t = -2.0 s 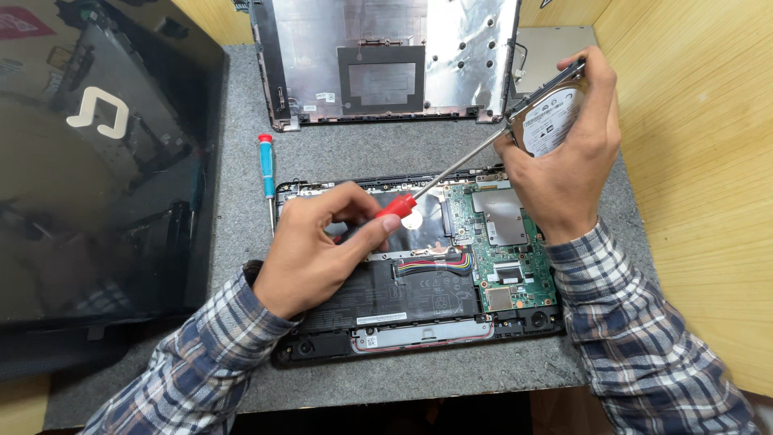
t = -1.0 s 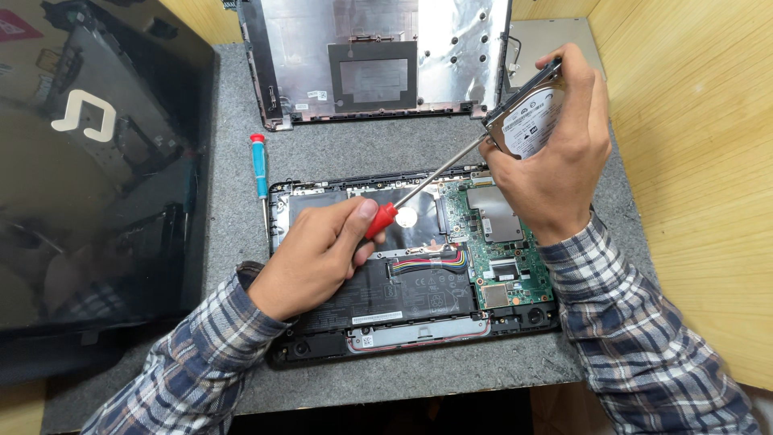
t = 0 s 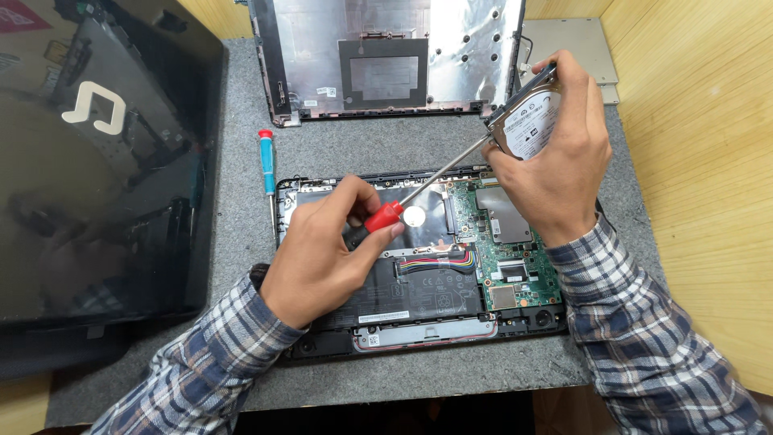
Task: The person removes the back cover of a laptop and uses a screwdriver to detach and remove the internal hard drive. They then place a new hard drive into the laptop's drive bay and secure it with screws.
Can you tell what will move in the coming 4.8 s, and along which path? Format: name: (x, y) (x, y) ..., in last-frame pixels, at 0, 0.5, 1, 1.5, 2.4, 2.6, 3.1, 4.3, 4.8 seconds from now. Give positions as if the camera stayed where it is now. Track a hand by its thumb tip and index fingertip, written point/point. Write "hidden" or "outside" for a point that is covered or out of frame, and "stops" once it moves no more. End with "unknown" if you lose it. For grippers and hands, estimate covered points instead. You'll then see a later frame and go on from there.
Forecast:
left hand: (399, 227)/(374, 220) (404, 229)/(376, 217) (387, 216)/(376, 223) (395, 224)/(378, 218) (387, 211)/(377, 210) (383, 210)/(374, 233) (391, 219)/(382, 209) (390, 218)/(376, 205) (387, 223)/(373, 211)
right hand: (496, 142)/(546, 63) (495, 144)/(541, 69) (493, 148)/(535, 70) (497, 144)/(535, 69) (495, 145)/(539, 68) (487, 146)/(531, 70) (491, 146)/(536, 66) stops

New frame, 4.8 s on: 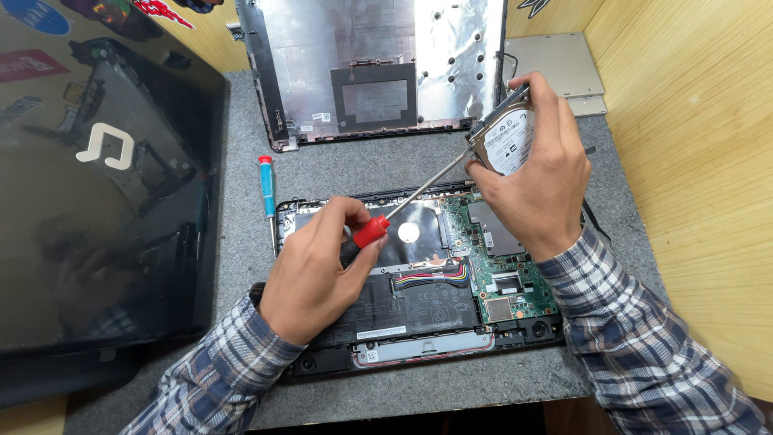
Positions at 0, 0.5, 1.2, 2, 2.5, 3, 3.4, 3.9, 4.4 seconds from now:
red and black screwdriver: (376, 227) (359, 228) (336, 207) (310, 209) (399, 237) (398, 243) (394, 243) (391, 245) (388, 230)
laptop hard drive in metal bracket: (504, 135) (495, 139) (455, 162) (452, 155) (495, 139) (494, 144) (491, 140) stops
left hand: (379, 241)/(365, 230) (383, 231)/(351, 236) (342, 212)/(330, 198) (320, 208)/(314, 195) (396, 255)/(415, 216) (385, 259)/(411, 226) (384, 256)/(409, 223) (383, 258)/(407, 224) (362, 242)/(378, 216)
right hand: (479, 162)/(515, 86) (467, 168)/(503, 92) (451, 200)/(419, 120) (432, 188)/(415, 125) (497, 97)/(486, 84) (490, 101)/(490, 90) (518, 90)/(480, 74) (495, 120)/(477, 73) (475, 121)/(493, 74)

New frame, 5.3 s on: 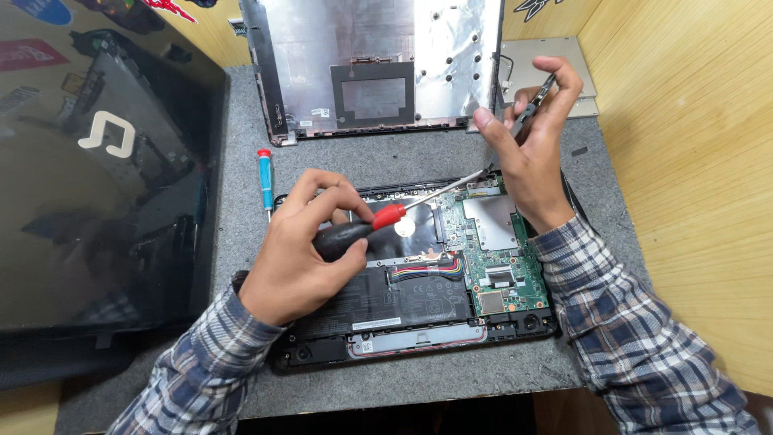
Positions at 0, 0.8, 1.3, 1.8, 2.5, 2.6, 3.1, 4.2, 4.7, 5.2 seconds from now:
red and black screwdriver: (393, 214) (415, 212) (408, 211) (403, 203) (403, 201) (402, 198) (403, 200) (388, 208) (387, 218) (383, 222)
left hand: (358, 240)/(367, 221) (386, 259)/(372, 230) (364, 265)/(359, 223) (356, 248)/(333, 213) (359, 245)/(342, 217) (365, 232)/(340, 222) (365, 234)/(350, 197) (360, 213)/(355, 214) (360, 221)/(351, 196) (379, 240)/(361, 186)
right hand: (479, 112)/(536, 65) (495, 101)/(549, 76) (496, 99)/(554, 81) (488, 102)/(545, 84) (488, 100)/(550, 83) (486, 101)/(551, 82) (471, 110)/(539, 84) (468, 112)/(532, 90) (464, 113)/(528, 91) (460, 118)/(521, 94)

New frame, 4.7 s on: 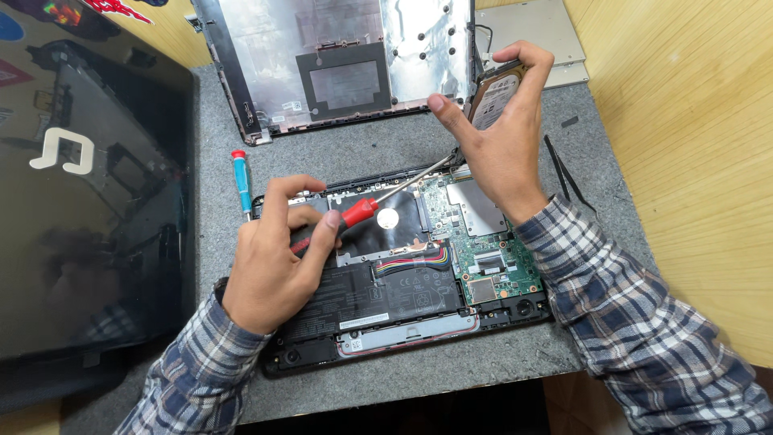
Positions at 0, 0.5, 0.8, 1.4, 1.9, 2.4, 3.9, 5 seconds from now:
red and black screwdriver: (362, 210) (360, 215) (326, 194) (302, 202) (299, 202) (301, 204) (306, 179) (332, 202)
laptop hard drive in metal bracket: (492, 103) (487, 106) (495, 103) (414, 153) (400, 160) (397, 165) (460, 118) (465, 145)
left hand: (333, 217)/(323, 191) (358, 234)/(332, 179) (319, 210)/(319, 191) (296, 215)/(296, 210) (293, 216)/(294, 213) (295, 217)/(294, 214) (300, 195)/(298, 179) (323, 219)/(327, 193)
right hand: (433, 92)/(500, 60) (429, 97)/(493, 64) (441, 87)/(504, 58) (414, 195)/(359, 105) (406, 196)/(354, 110) (404, 201)/(347, 108) (448, 98)/(459, 74) (458, 73)/(464, 94)

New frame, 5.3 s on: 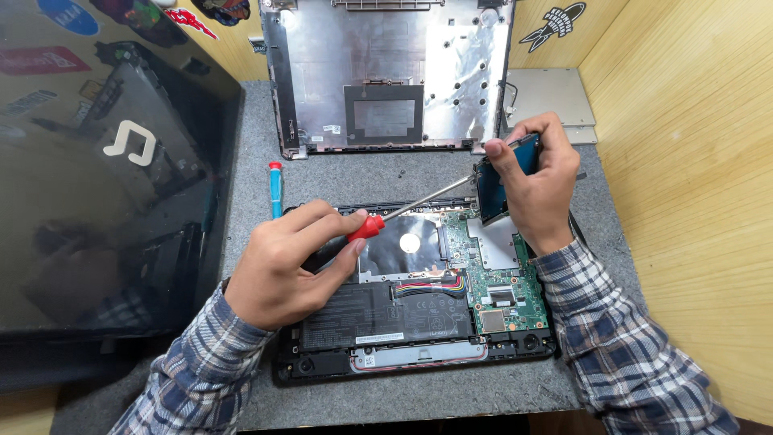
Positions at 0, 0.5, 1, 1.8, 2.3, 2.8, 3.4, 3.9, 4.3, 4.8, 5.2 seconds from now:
red and black screwdriver: (371, 226) (369, 233) (375, 211) (374, 221) (372, 222) (372, 220) (370, 213) stops
laptop hard drive in metal bracket: (502, 179) (506, 181) (519, 174) stops
left hand: (360, 241)/(369, 221) (349, 253)/(348, 232) (353, 228)/(357, 215) (348, 219)/(354, 238) (353, 227)/(362, 235) (357, 232)/(359, 231) (356, 224)/(357, 216) (353, 234)/(348, 211) (357, 227)/(347, 187) (348, 214)/(357, 199) (360, 225)/(357, 213)
right hand: (490, 140)/(513, 142) (490, 153)/(524, 152) (511, 129)/(534, 134) (505, 131)/(526, 138) (504, 131)/(524, 138) (505, 130)/(525, 139) (503, 133)/(526, 140) (503, 130)/(521, 137) (489, 137)/(516, 134) (489, 140)/(520, 133) (496, 136)/(524, 131)

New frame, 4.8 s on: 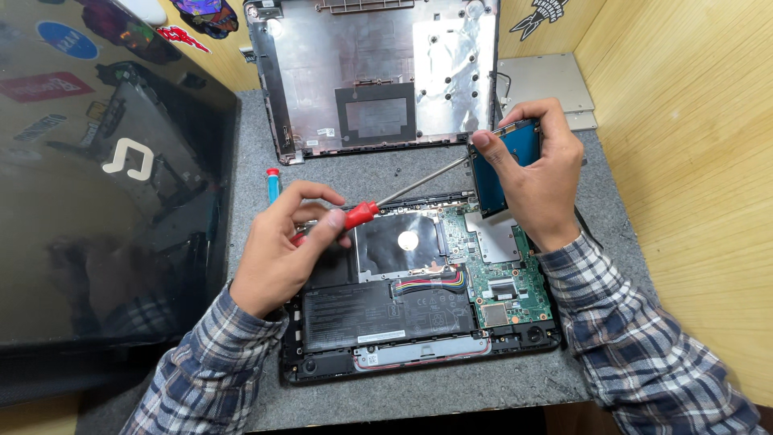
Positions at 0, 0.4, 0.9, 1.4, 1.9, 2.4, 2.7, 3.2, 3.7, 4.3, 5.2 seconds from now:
red and black screwdriver: (364, 213) (363, 209) (363, 211) (364, 211) (362, 213) (345, 192) (340, 213) (366, 236) (366, 230) (366, 222) (372, 239)
laptop hard drive in metal bracket: (502, 167) (505, 166) (500, 173) (500, 170) (498, 172) (497, 172) (461, 202) (431, 236) (428, 238) (416, 228) (431, 246)
left hand: (339, 215)/(347, 199) (352, 225)/(349, 213) (351, 234)/(333, 213) (348, 233)/(325, 216) (356, 231)/(349, 220) (338, 215)/(332, 201) (361, 237)/(345, 212) (381, 248)/(377, 233) (383, 245)/(376, 236) (375, 239)/(373, 236) (387, 262)/(382, 244)
right hand: (476, 132)/(508, 123) (483, 128)/(512, 121) (480, 126)/(501, 122) (479, 125)/(500, 126) (475, 128)/(501, 125) (471, 129)/(497, 126) (434, 175)/(455, 156) (410, 214)/(424, 193) (400, 223)/(422, 203) (396, 226)/(409, 212) (410, 217)/(418, 199)

